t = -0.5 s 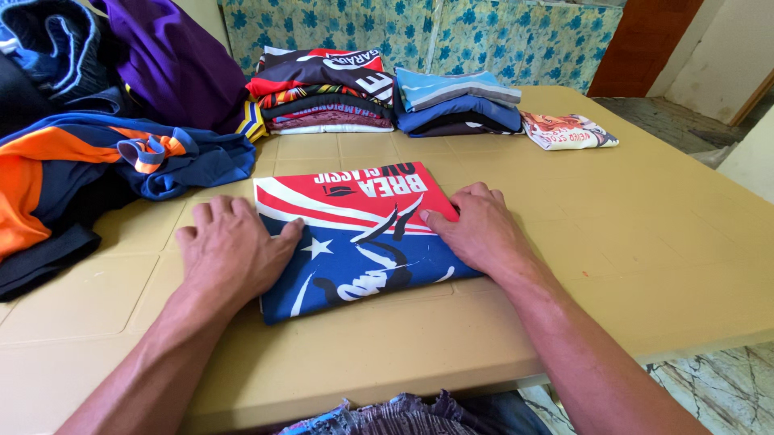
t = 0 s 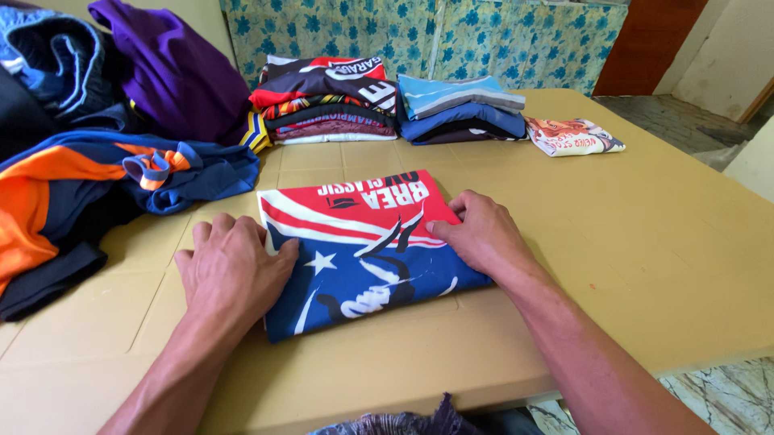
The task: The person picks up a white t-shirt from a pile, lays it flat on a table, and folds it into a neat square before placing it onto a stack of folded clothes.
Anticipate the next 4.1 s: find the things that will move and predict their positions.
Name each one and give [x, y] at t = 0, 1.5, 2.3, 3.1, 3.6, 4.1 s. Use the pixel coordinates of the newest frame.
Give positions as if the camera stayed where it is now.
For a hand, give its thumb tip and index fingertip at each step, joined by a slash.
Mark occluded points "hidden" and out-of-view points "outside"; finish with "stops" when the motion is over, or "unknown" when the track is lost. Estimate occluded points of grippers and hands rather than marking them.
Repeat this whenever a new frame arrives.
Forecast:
folded red, white and blue printed shirt: [363, 251] [469, 103] [477, 71] [469, 70] [465, 72] [463, 86]
left hand: [295, 248]/[258, 253] [396, 96]/[399, 59] [423, 62]/[416, 38] [442, 71]/[431, 57] [444, 112]/[457, 82] [444, 135]/[438, 94]
right hand: [429, 227]/[451, 216] [533, 79]/[525, 44] [526, 45]/[526, 27] [512, 61]/[520, 49] [481, 105]/[484, 77] [486, 127]/[499, 86]

